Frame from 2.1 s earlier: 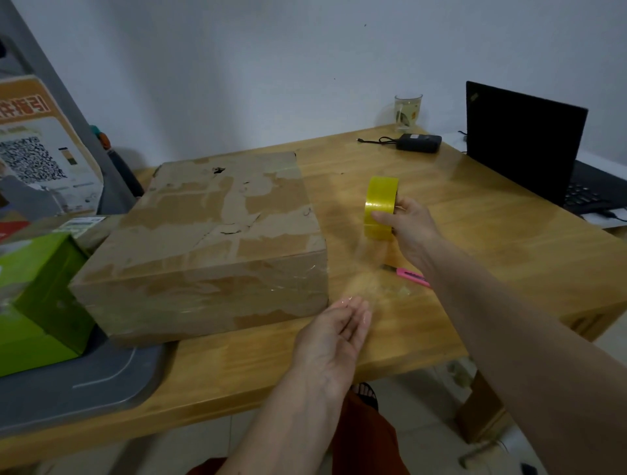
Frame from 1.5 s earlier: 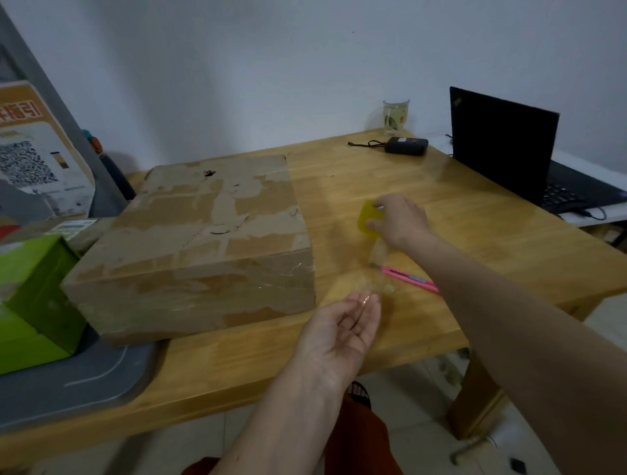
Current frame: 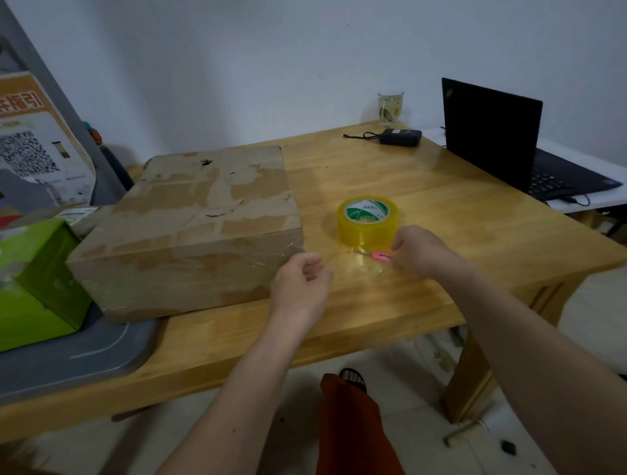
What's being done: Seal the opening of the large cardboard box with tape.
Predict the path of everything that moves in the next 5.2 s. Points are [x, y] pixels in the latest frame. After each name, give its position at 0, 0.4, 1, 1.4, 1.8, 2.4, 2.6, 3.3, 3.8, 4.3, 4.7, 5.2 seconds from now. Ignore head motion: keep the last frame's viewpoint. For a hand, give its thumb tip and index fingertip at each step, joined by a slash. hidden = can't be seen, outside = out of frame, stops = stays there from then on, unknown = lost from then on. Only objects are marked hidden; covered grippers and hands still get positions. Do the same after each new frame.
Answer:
pink utility knife: [385, 258] [385, 255] [360, 252] [360, 254] [348, 252] [390, 256] [395, 262] [414, 260] stops
strip of clear tape: hidden hidden hidden hidden [323, 262] [321, 268] [325, 265] [257, 265] [201, 253] [193, 234] [182, 223] [181, 242]
left hand: [326, 264]/[321, 252] [326, 269]/[318, 257] [322, 274]/[309, 261] [323, 276]/[312, 263] [325, 278]/[314, 264] [308, 280]/[308, 272] [312, 278]/[315, 274] [230, 268]/[237, 268] [174, 249]/[180, 247] [166, 233]/[168, 231] [166, 226]/[158, 225] [178, 226]/[160, 215]
right hand: [383, 260]/[394, 253] [378, 249]/[387, 268] [360, 247]/[361, 252] [365, 252]/[363, 254] [350, 247]/[353, 250] [390, 252]/[395, 259] [393, 259]/[392, 248] [273, 234]/[270, 244] [216, 240]/[222, 231] [193, 239]/[201, 205] [189, 238]/[182, 196] [211, 229]/[174, 195]

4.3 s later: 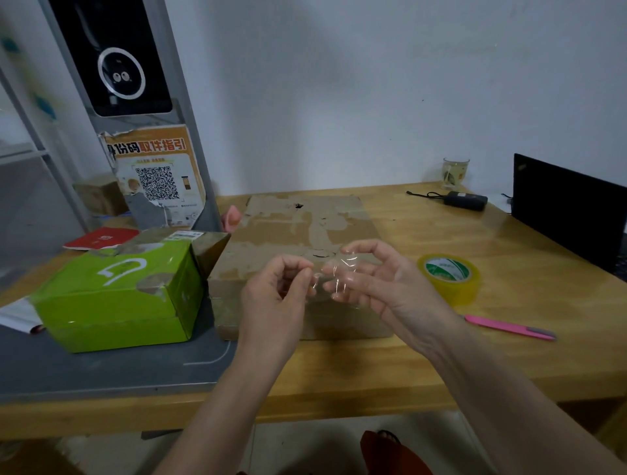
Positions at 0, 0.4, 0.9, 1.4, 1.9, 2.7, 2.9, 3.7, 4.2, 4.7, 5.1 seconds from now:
strip of clear tape: [334, 275] [335, 267] [331, 283] [332, 287] [328, 291] [325, 287] [327, 289] [318, 239] [323, 233] [324, 241] [324, 246]
left hand: [307, 271]/[316, 271] [318, 266]/[315, 265] [323, 267]/[315, 257] [327, 269]/[317, 259] [329, 269]/[318, 261] [326, 271]/[311, 263] [325, 271]/[311, 263] [308, 240]/[305, 235] [319, 237]/[307, 203] [313, 239]/[307, 231] [310, 242]/[311, 232]
right hand: [342, 281]/[340, 252] [344, 280]/[339, 244] [358, 275]/[344, 245] [338, 289]/[341, 274] [330, 294]/[336, 294] [335, 293]/[339, 289] [333, 300]/[334, 282] [306, 228]/[325, 214] [334, 208]/[338, 215] [331, 234]/[345, 224] [334, 239]/[341, 227]

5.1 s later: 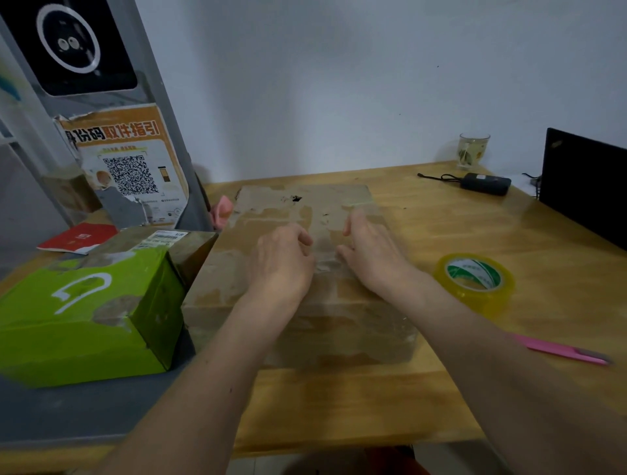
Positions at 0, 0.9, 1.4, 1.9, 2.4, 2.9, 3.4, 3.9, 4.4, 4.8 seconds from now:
strip of clear tape: [327, 255] [331, 266] [355, 256] [339, 262] [331, 262] [331, 266] stops
left hand: [309, 250]/[310, 236] [366, 311]/[309, 249] [403, 323]/[353, 245] [415, 343]/[380, 249] [393, 331]/[371, 245] [348, 320]/[303, 251] [459, 356]/[440, 289] [489, 334]/[445, 289] [438, 307]/[422, 283] [452, 302]/[456, 300]
right hand: [338, 243]/[347, 229] [352, 244]/[347, 232] [365, 242]/[364, 229] [374, 238]/[365, 228] [371, 237]/[363, 229] [370, 239]/[363, 228] [456, 249]/[447, 232] [531, 294]/[502, 278] [513, 304]/[484, 272] [480, 306]/[479, 286]

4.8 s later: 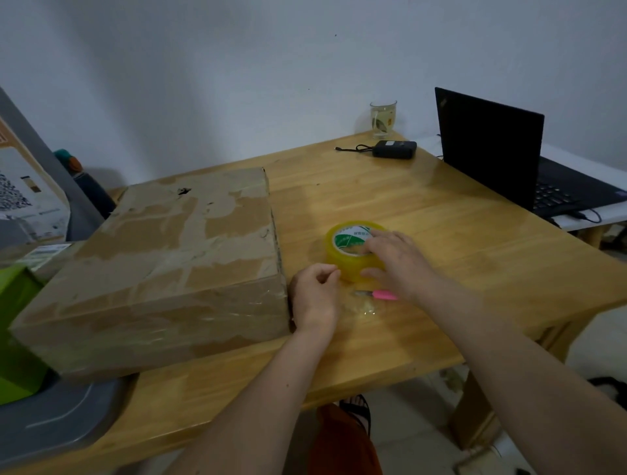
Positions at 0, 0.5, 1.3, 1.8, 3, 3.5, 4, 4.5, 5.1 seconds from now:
yellow tape roll: [356, 249] [384, 242] [402, 231] [404, 225] stops
pink utility knife: [387, 296] [387, 296] [387, 296] [389, 309] [378, 268] [372, 264] [386, 262] [392, 311] [392, 311]
strip of clear tape: hidden hidden hidden hidden hidden hidden [343, 281] [305, 292] [159, 227]
left hand: [335, 269]/[339, 267] [337, 262]/[342, 257] [319, 278]/[327, 270] [327, 284]/[324, 272] [338, 286]/[330, 269] [341, 287]/[329, 269] [334, 293]/[323, 273] [307, 293]/[302, 271] [122, 232]/[119, 216]
right hand: [360, 269]/[361, 250] [379, 261]/[387, 243] [396, 247]/[394, 228] [381, 302]/[389, 294] [388, 264]/[393, 271] [386, 261]/[385, 260] [391, 254]/[391, 250] [383, 230]/[366, 247] [173, 182]/[180, 198]

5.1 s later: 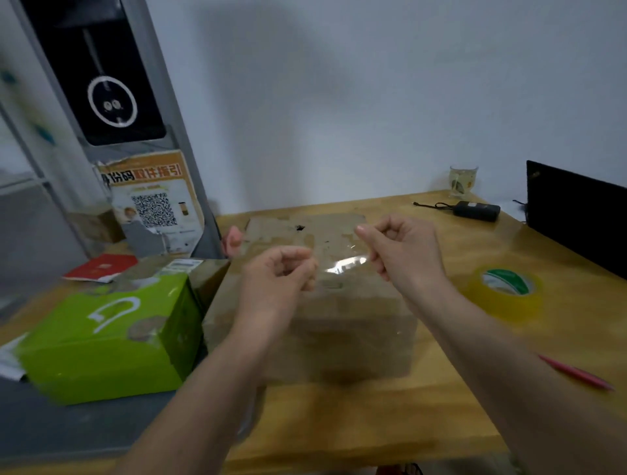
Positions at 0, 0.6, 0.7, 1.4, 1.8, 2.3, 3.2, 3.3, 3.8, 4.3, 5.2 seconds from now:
strip of clear tape: [343, 262] [288, 213] [288, 217] [295, 222] [292, 223] [295, 229] [290, 233] [287, 233] [287, 233] [276, 235] [293, 236]
left hand: [314, 263]/[313, 250] [271, 212]/[278, 217] [270, 216]/[279, 222] [279, 217]/[282, 221] [279, 218]/[284, 222] [285, 228]/[270, 222] [310, 246]/[300, 226] [306, 249]/[294, 229] [304, 250]/[269, 235] [292, 247]/[265, 234] [246, 309]/[257, 310]
right hand: [358, 228]/[367, 242] [302, 194]/[308, 203] [302, 201]/[308, 208] [314, 217]/[312, 220] [308, 213]/[312, 218] [311, 219]/[310, 220] [291, 237]/[290, 232] [285, 237]/[290, 231] [286, 242]/[305, 234] [281, 244]/[285, 240] [369, 279]/[381, 262]

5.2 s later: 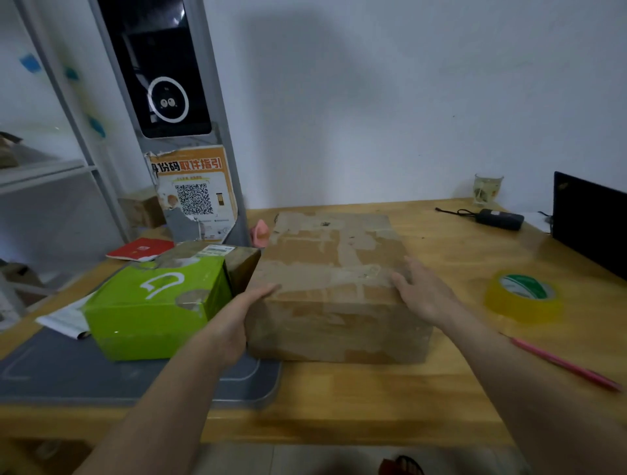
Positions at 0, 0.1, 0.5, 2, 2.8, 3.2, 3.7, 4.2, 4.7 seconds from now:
large brown cardboard box: [336, 284] [337, 285] [343, 282] [384, 194] [367, 263] [352, 273] [349, 276] [331, 279] [331, 279]
left hand: [280, 286]/[287, 290] [280, 288]/[288, 291] [287, 288]/[284, 288] [389, 267]/[371, 169] [337, 326]/[344, 241] [293, 356]/[317, 284] [340, 329]/[349, 293] [488, 326]/[491, 293] [490, 307]/[473, 289]
right hand: [391, 271]/[402, 257] [387, 271]/[402, 259] [404, 248]/[419, 246] [426, 199]/[387, 209] [391, 275]/[378, 286] [362, 294]/[357, 314] [357, 315]/[343, 333] [502, 297]/[510, 318] [518, 302]/[521, 290]

